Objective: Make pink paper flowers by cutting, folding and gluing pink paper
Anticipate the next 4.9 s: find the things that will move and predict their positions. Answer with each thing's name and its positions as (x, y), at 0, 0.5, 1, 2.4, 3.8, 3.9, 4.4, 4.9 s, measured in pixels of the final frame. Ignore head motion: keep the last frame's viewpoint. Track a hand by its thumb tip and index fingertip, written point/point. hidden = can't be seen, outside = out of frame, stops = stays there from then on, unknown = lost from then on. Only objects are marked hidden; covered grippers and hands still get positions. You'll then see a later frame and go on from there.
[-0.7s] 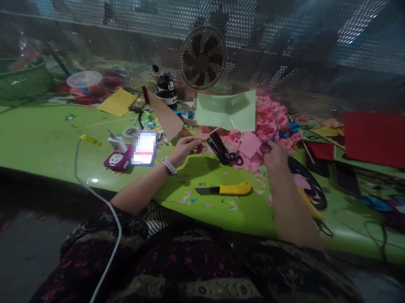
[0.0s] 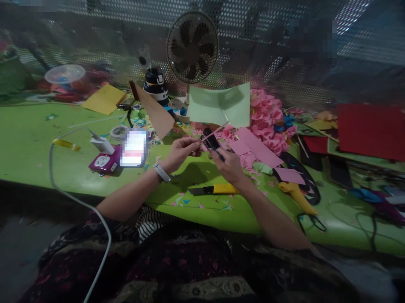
small folded pink paper piece: (214, 133) (216, 135) (216, 139) (211, 140) (211, 140) (210, 140) (210, 140) (212, 145)
right hand: (209, 151)/(212, 160) (210, 151)/(211, 163) (210, 151)/(210, 165) (204, 159)/(200, 152) stops

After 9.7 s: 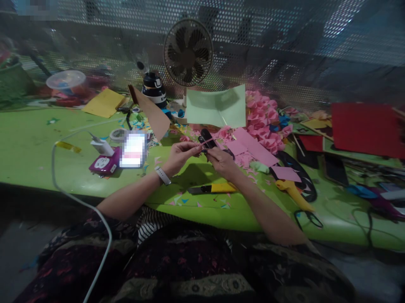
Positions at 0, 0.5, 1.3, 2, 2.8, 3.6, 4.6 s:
right hand: (205, 154)/(199, 154) (201, 157)/(199, 147) (203, 156)/(198, 145) (203, 156)/(199, 146) (201, 159)/(198, 149) stops

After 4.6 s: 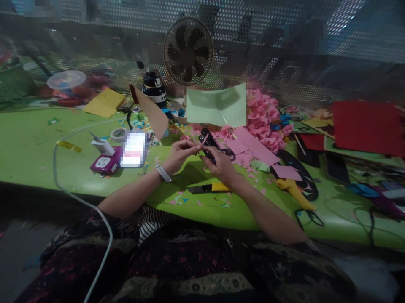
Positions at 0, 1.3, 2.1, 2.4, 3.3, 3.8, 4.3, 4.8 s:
small folded pink paper piece: (205, 140) (201, 138) (197, 134) (196, 133) (203, 153) (206, 150) (207, 149) (207, 144)
blue pen: (209, 155) (211, 151) (212, 151) (213, 149) (215, 156) (219, 149) (219, 150) (216, 147)
left hand: (202, 147)/(198, 149) (197, 141)/(195, 144) (195, 139)/(194, 140) (193, 137)/(192, 139) (202, 154)/(201, 158) (204, 149)/(206, 152) (207, 155)/(205, 158) (203, 149)/(203, 151)
right hand: (202, 156)/(199, 149) (205, 153)/(201, 154) (203, 154)/(205, 153) (209, 151)/(210, 151) (206, 162)/(207, 169) (209, 149)/(211, 154) (209, 147)/(210, 153) (212, 144)/(210, 154)

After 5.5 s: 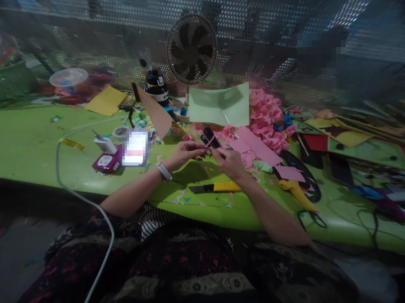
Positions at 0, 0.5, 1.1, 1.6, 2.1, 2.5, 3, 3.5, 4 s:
left hand: (207, 151)/(207, 150) (207, 150)/(205, 150) (207, 151)/(205, 150) (207, 151)/(204, 150) (207, 149)/(206, 149) (208, 149)/(204, 151) (208, 150)/(204, 151) (203, 142)/(197, 148) (202, 142)/(199, 147)
right hand: (210, 150)/(213, 162) (209, 150)/(213, 162) (209, 150)/(211, 163) (209, 150)/(207, 162) (211, 149)/(209, 162) (209, 150)/(207, 163) (208, 152)/(209, 166) (208, 153)/(203, 148) (205, 155)/(201, 152)

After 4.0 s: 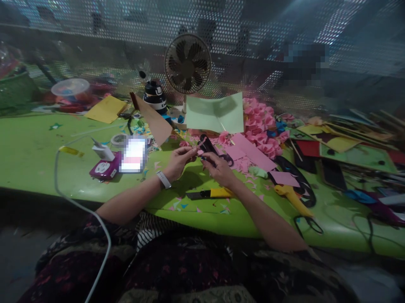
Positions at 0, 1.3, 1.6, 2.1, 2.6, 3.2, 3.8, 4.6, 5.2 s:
blue pen: (209, 160) (211, 159) (211, 159) (212, 159) (212, 161) (211, 161) (211, 160) (210, 161) (238, 153)
right hand: (201, 161)/(198, 158) (205, 157)/(200, 156) (203, 159)/(200, 155) (204, 160)/(200, 153) (203, 161)/(199, 156) (202, 161)/(198, 157) (203, 160)/(197, 157) (203, 161)/(200, 159) (234, 152)/(235, 154)

